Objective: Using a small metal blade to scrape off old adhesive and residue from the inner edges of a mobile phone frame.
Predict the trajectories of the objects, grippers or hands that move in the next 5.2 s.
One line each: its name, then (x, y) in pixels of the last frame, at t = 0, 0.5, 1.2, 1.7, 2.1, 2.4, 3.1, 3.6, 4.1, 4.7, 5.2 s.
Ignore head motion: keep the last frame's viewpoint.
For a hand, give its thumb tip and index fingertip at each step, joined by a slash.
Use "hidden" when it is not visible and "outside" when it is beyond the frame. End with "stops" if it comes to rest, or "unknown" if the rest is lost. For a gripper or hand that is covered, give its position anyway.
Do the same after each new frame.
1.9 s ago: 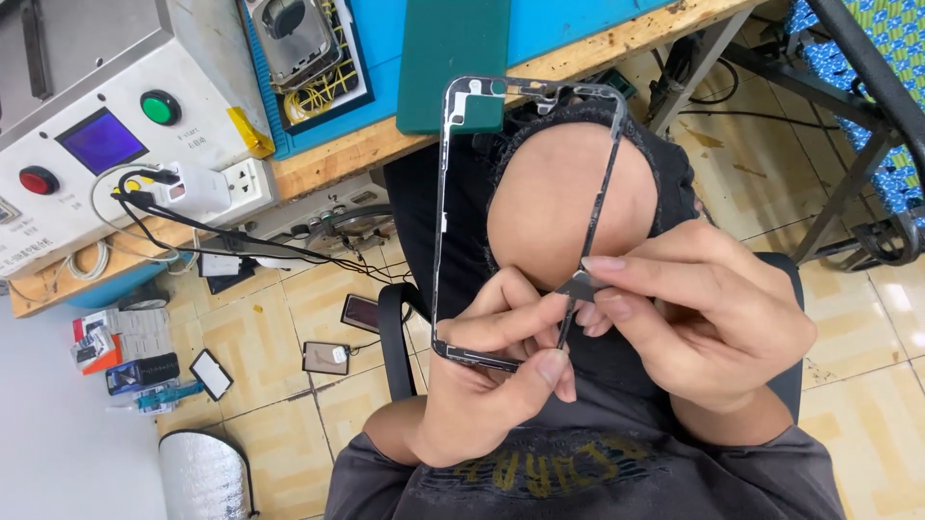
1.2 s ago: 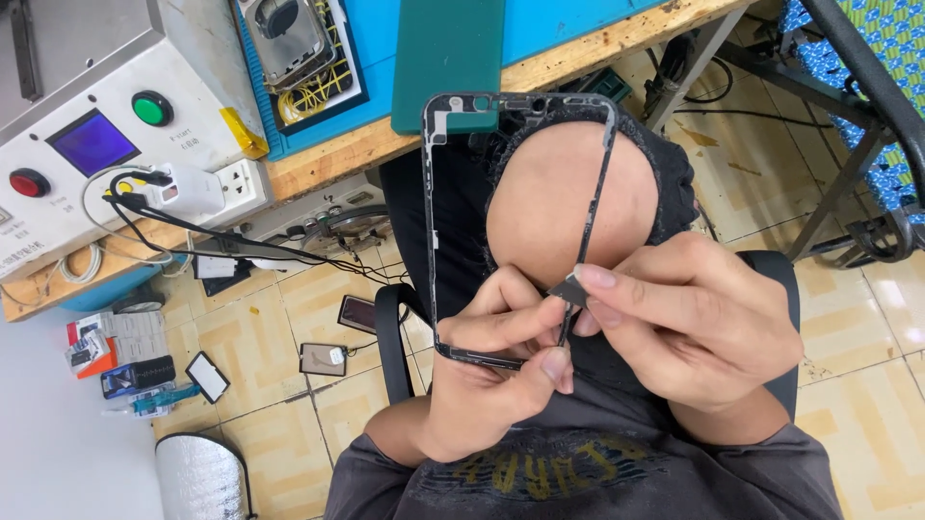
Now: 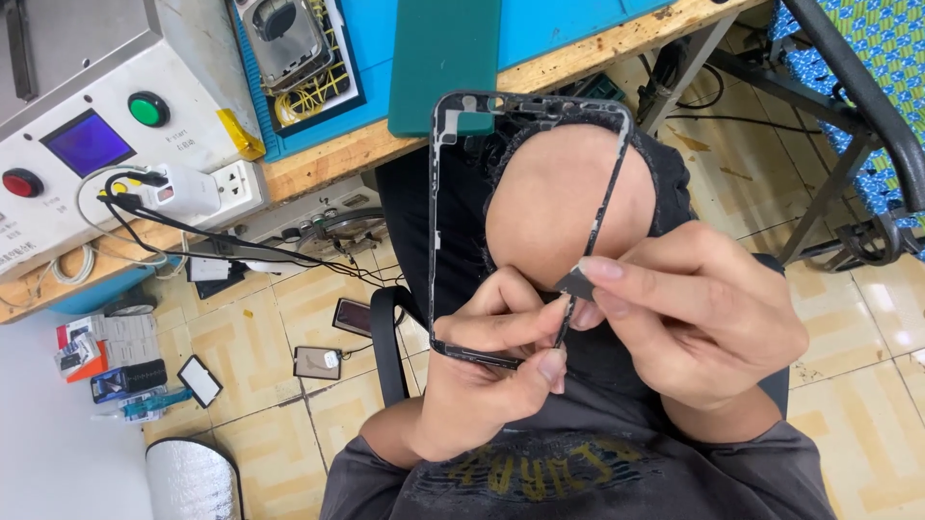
black phone bezel frame: (517, 228) (518, 223) (512, 217) (510, 216) (518, 214) (519, 211) (509, 205) (531, 195) (524, 194) (530, 193) (537, 199)
left hand: (560, 359)/(558, 311) (558, 355)/(552, 309) (557, 348)/(553, 305) (560, 345)/(558, 305) (557, 345)/(553, 310) (558, 346)/(552, 308) (554, 342)/(552, 303) (553, 341)/(549, 307) (551, 339)/(546, 302) (550, 338)/(546, 302) (560, 337)/(554, 297)
right hand: (602, 279)/(607, 268) (588, 288)/(591, 278) (586, 286)/(589, 276) (589, 278)/(598, 269) (584, 290)/(586, 280) (585, 289)/(588, 279) (585, 281)/(596, 267) (584, 292)/(591, 280) (592, 276)/(604, 271) (586, 286)/(590, 280) (597, 281)/(603, 269)

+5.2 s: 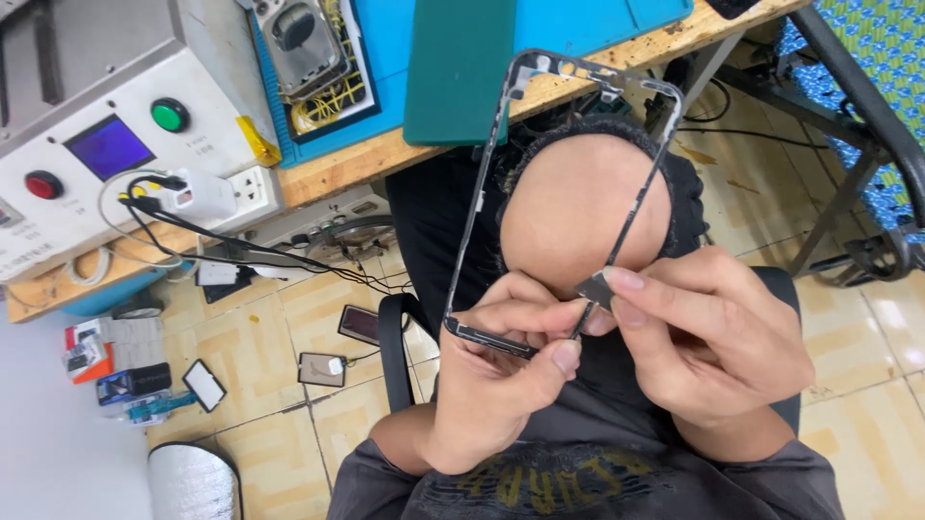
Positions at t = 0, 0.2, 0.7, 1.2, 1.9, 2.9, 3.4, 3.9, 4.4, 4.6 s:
small metal blade: (597, 289) (594, 289) (592, 291) (586, 291) (585, 300) (576, 312) (574, 311) (575, 319) (615, 305) (632, 310)
right hand: (615, 290)/(623, 277) (611, 289)/(618, 276) (608, 289)/(617, 275) (611, 293)/(612, 277) (606, 301)/(610, 291) (601, 318)/(603, 305) (601, 315)/(601, 304) (604, 320)/(599, 306) (631, 307)/(640, 283) (640, 307)/(654, 269)

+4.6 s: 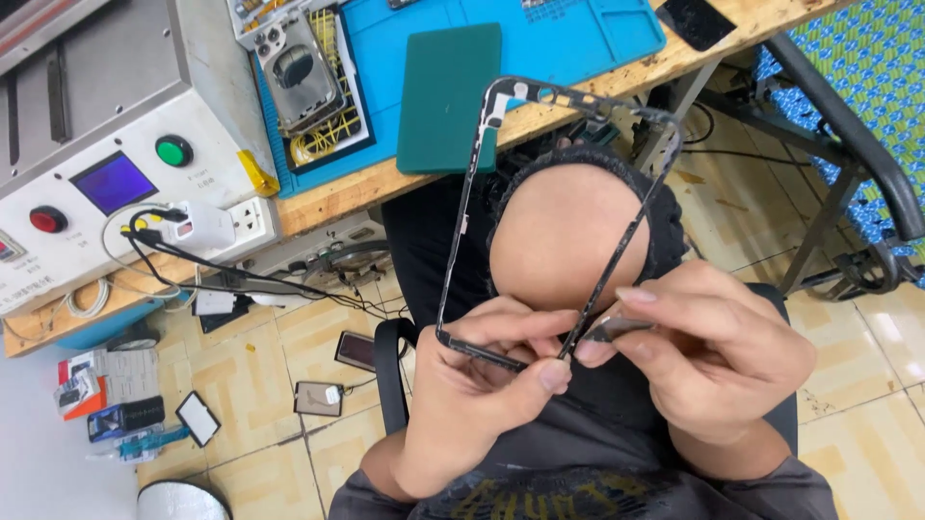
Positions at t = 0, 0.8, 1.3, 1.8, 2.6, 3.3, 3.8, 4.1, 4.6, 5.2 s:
black phone bezel frame: (549, 225) (531, 193) (555, 184) (561, 191) (553, 195) (549, 198) (551, 202) (555, 202) (551, 204) (538, 200)
small metal blade: (614, 328) (613, 306) (582, 287) (576, 297) (564, 299) (564, 298) (565, 300) (564, 302) (559, 304) (552, 310)
left hand: (567, 365)/(569, 317) (562, 348)/(568, 315) (562, 352)/(564, 299) (556, 353)/(560, 310) (544, 353)/(553, 311) (544, 352)/(553, 311) (543, 351)/(552, 309) (550, 354)/(553, 311) (546, 358)/(547, 312) (544, 361)/(547, 307)
right hand: (622, 325)/(632, 289) (628, 303)/(666, 264) (607, 293)/(614, 275) (594, 302)/(602, 283) (583, 303)/(587, 286) (583, 301)/(586, 284) (584, 300)/(583, 285) (587, 304)/(581, 291) (579, 305)/(578, 290) (574, 308)/(572, 293)

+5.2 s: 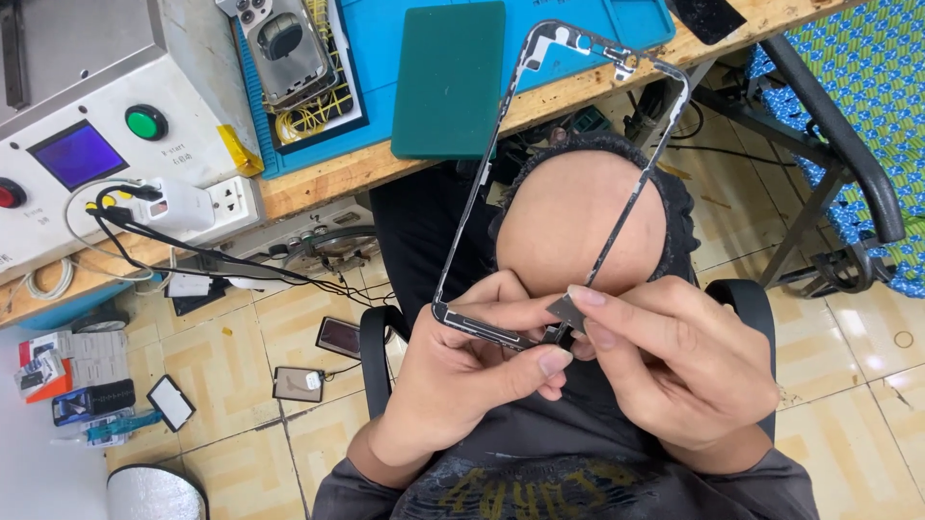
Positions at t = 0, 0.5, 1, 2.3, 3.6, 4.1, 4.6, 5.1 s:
black phone bezel frame: (555, 191) (558, 189) (559, 185) (547, 163) (555, 169) stops
small metal blade: (567, 309) (569, 307) (562, 311) (615, 308) (582, 297) (579, 300) stops
left hand: (555, 361)/(560, 305) (559, 360)/(567, 311) (557, 357)/(563, 309) (561, 341)/(566, 303) (548, 340)/(557, 302) stops
right hand: (589, 307)/(590, 292) (593, 307)/(594, 292) (584, 308)/(585, 294) (638, 308)/(642, 287) (601, 293)/(607, 281) (603, 290)/(604, 286) stops

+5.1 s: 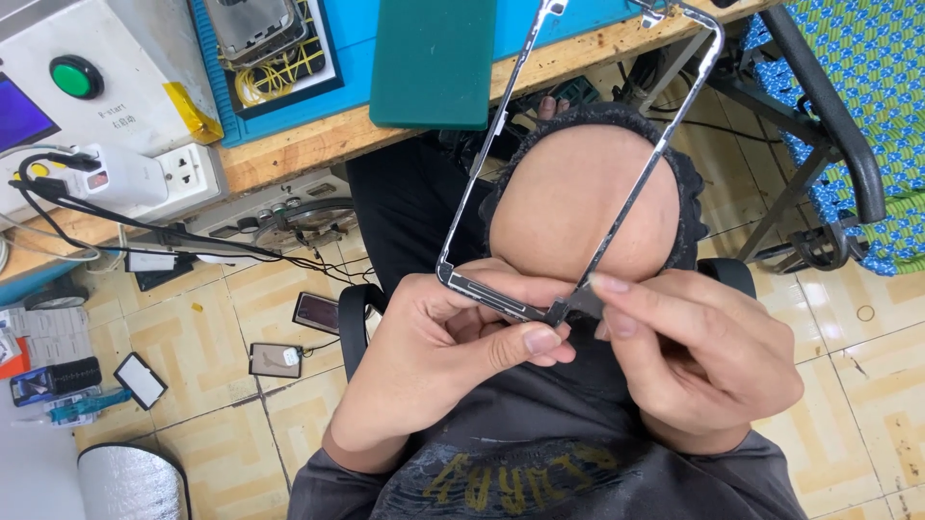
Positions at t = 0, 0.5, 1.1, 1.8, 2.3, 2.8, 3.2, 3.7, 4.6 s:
black phone bezel frame: (569, 149) (573, 147) (572, 150) (549, 132) (533, 126) (486, 130) (515, 119) (525, 133) (520, 145)
small metal blade: (584, 299) (582, 302) (605, 281) (584, 306) (593, 297) (642, 329) (613, 313) (610, 298) (608, 299)
left hand: (554, 343)/(567, 297) (550, 344)/(566, 295) (552, 344)/(569, 300) (562, 339)/(566, 289) (541, 311)/(569, 280) (538, 309)/(565, 271) (544, 317)/(557, 258) (549, 310)/(555, 265) (552, 313)/(554, 270)
right hand: (612, 291)/(611, 283) (611, 301)/(607, 289) (634, 276)/(638, 260) (614, 302)/(612, 295) (622, 297)/(622, 283) (671, 328)/(678, 317) (637, 321)/(645, 304) (637, 298)/(640, 286) (634, 296)/(640, 288)

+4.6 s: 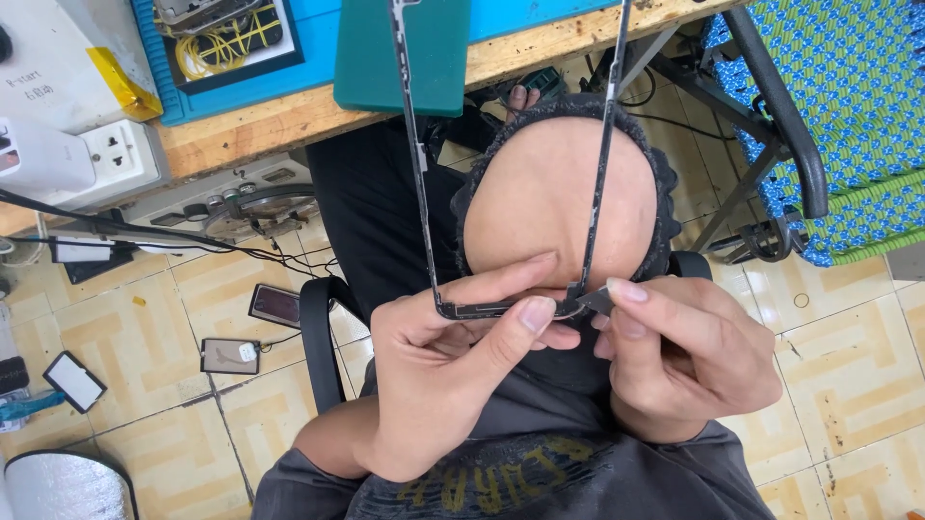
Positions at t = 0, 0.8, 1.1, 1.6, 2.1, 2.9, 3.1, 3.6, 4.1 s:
black phone bezel frame: (510, 134) (524, 133) (523, 131) (532, 124) (542, 131) (529, 128) (522, 132) (505, 137) (479, 144)

